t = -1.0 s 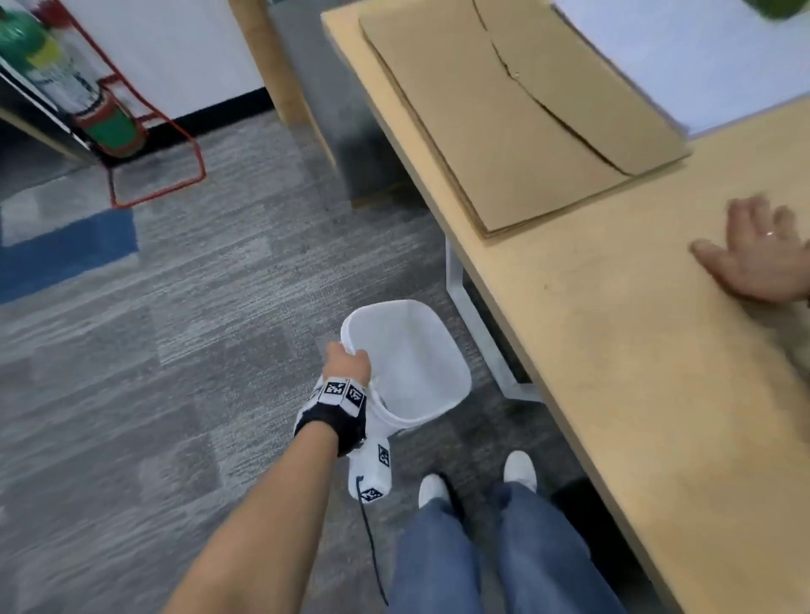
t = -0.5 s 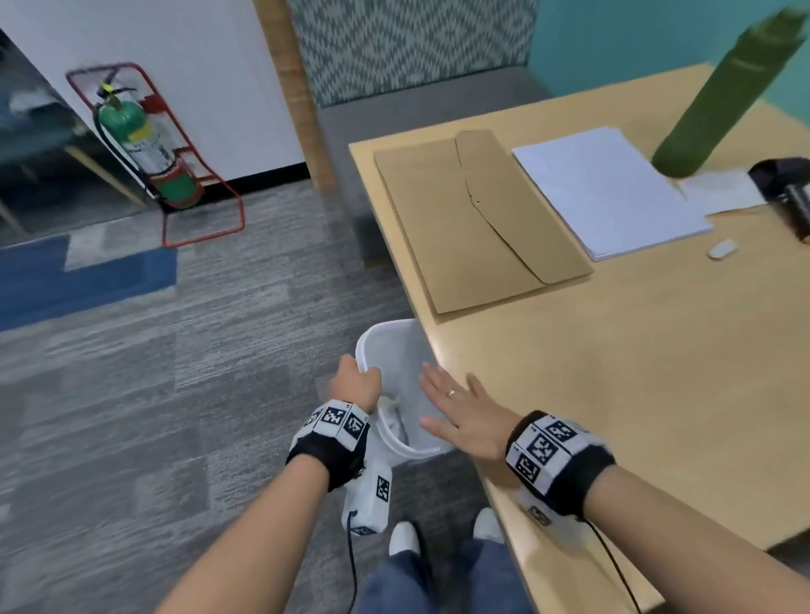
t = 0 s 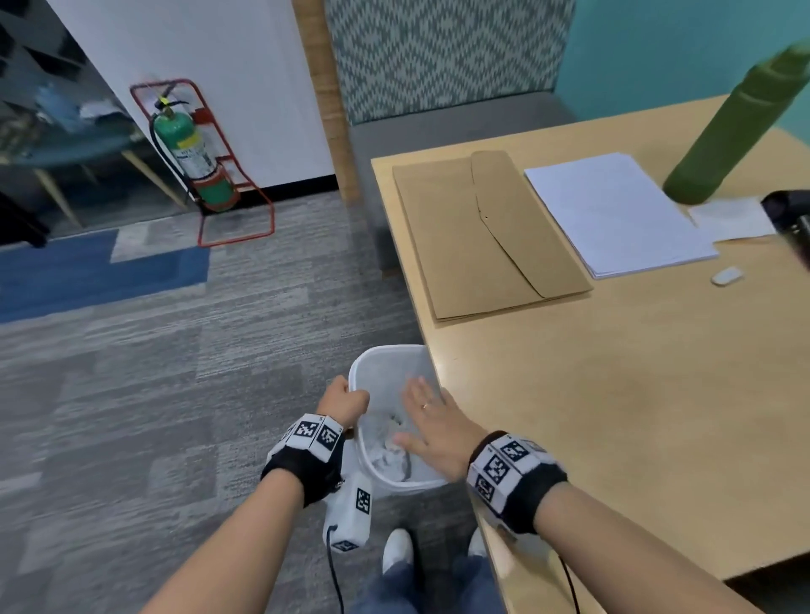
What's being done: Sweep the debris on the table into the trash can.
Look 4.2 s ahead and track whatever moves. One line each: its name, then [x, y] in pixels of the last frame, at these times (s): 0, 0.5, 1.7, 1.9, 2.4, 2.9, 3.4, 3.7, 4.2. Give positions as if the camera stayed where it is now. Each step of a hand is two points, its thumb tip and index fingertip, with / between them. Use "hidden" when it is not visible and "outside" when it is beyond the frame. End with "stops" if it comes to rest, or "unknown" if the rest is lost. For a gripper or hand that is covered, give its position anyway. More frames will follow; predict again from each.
white plastic trash can: [399, 415] [397, 426] [389, 420] [396, 423] [412, 458] [406, 472] [394, 460] [380, 447] [396, 432]
left hand: [360, 403]/[360, 396] [346, 416]/[349, 404] [336, 415]/[340, 403] [339, 417]/[345, 404] [355, 452]/[365, 432] [344, 461]/[353, 450] [337, 465]/[341, 454] [322, 445]/[331, 427] [340, 429]/[346, 413]
right hand: [394, 435]/[408, 386] [403, 429]/[398, 417] [404, 428]/[397, 430] [441, 421]/[424, 377] [571, 448]/[619, 413] [476, 411]/[480, 375] [349, 491]/[352, 481] [411, 429]/[401, 417] [433, 355]/[430, 346]

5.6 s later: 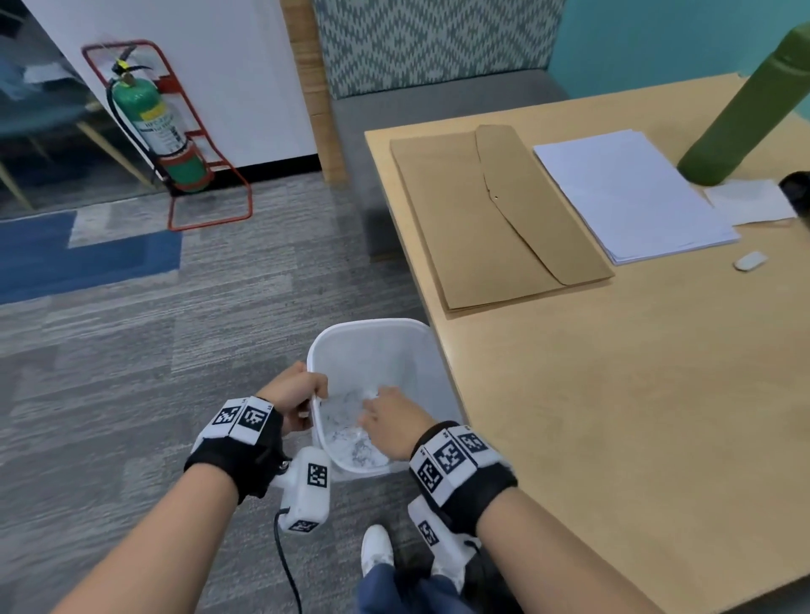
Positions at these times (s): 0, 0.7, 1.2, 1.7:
white plastic trash can: [382, 392] [369, 422] [393, 424] [399, 426]
left hand: [314, 400]/[322, 384] [317, 429]/[322, 413] [358, 429]/[357, 420] [365, 438]/[370, 427]
right hand: [360, 422]/[371, 416] [419, 401]/[418, 387] [433, 441]/[430, 443] [429, 447]/[432, 443]

